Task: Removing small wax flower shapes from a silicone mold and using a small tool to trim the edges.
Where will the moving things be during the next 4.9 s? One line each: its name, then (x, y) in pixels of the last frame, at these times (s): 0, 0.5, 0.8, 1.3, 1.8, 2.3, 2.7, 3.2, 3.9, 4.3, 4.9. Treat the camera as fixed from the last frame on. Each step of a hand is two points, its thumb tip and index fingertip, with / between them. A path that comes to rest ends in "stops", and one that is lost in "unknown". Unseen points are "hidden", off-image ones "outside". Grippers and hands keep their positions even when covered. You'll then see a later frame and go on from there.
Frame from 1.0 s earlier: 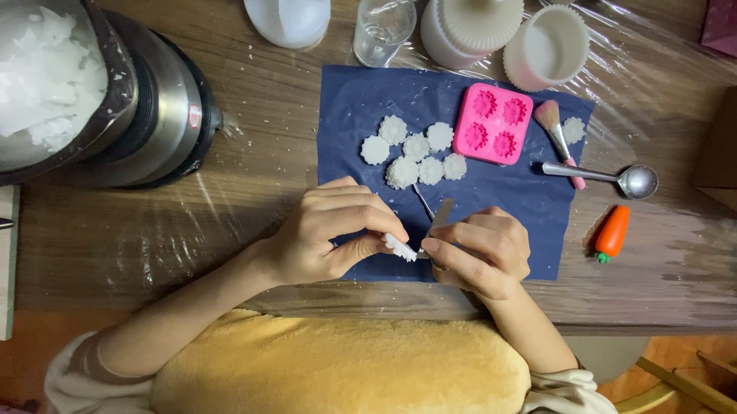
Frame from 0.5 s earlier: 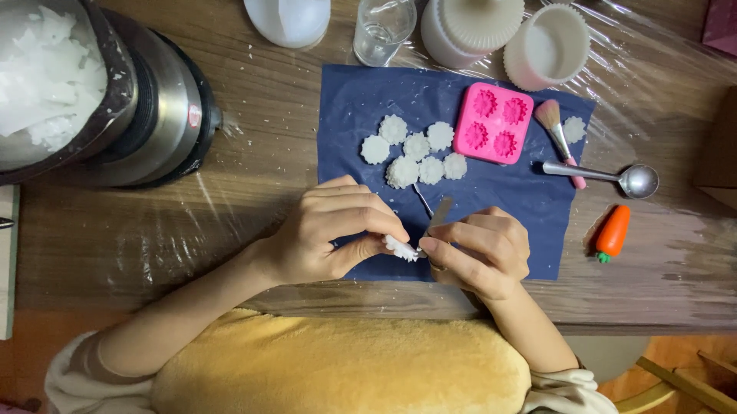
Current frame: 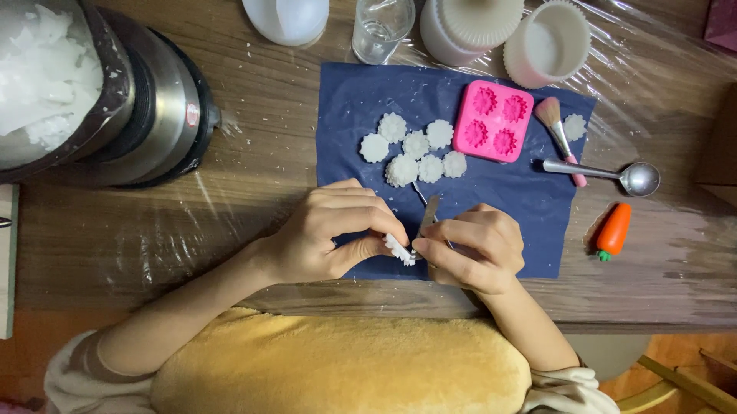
white wax flower: (400, 250) (402, 250) (398, 243) (395, 246) (396, 245) (396, 245) (395, 245) (393, 243) (392, 236) (393, 232) (392, 226)
flat metal trimming blade: (427, 220) (422, 217) (422, 207) (413, 239) (412, 241) (411, 246) (411, 247) hidden hidden hidden (437, 210)
left hand: (403, 246)/(410, 247) (406, 247)/(405, 252) (401, 240)/(396, 247) (402, 235)/(390, 256) (404, 236)/(396, 257) (404, 233)/(398, 253) (403, 231)/(398, 253) (401, 228)/(398, 248) (398, 221)/(397, 237) (395, 218)/(401, 225) (398, 228)/(404, 218)
right hand: (441, 228)/(415, 246) (441, 229)/(415, 244) (431, 225)/(426, 232) (419, 232)/(408, 229) (419, 231)/(409, 233) (416, 226)/(407, 241) (414, 221)/(404, 246) (423, 218)/(401, 244) (430, 217)/(402, 237) (416, 217)/(402, 235) (440, 214)/(425, 228)

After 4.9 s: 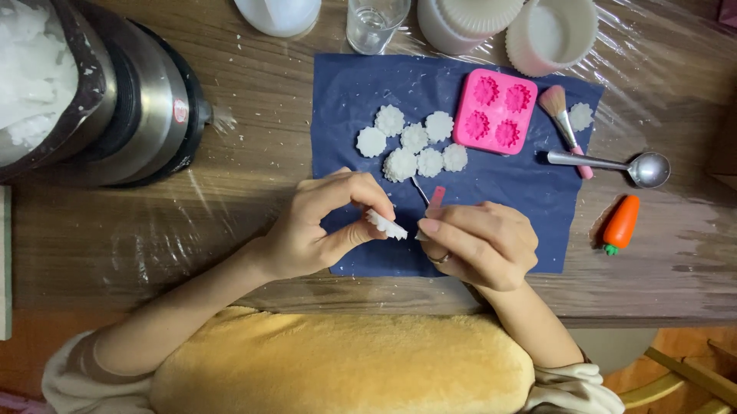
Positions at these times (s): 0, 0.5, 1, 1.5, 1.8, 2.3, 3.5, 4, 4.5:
white wax flower: (387, 225) (389, 230) (388, 233) (392, 243) (395, 248) (393, 247) (391, 235) stops
flat metal trimming blade: (434, 207) (433, 207) (430, 207) (420, 208) (417, 213) (417, 216) (433, 203) (414, 215) (412, 217)
left hand: (394, 227)/(399, 216) (395, 233)/(398, 223) (396, 232)/(401, 226) (396, 241)/(402, 237) (399, 245)/(401, 247) (397, 244)/(403, 242) (398, 236)/(399, 234) (396, 230)/(391, 250) (397, 232)/(391, 252)
right hand: (437, 212)/(423, 226) (431, 221)/(418, 224) (429, 219)/(415, 223) (430, 226)/(411, 233) (432, 229)/(407, 241) (431, 225)/(410, 242) (442, 223)/(427, 221) (414, 223)/(412, 217) (413, 225)/(410, 225)

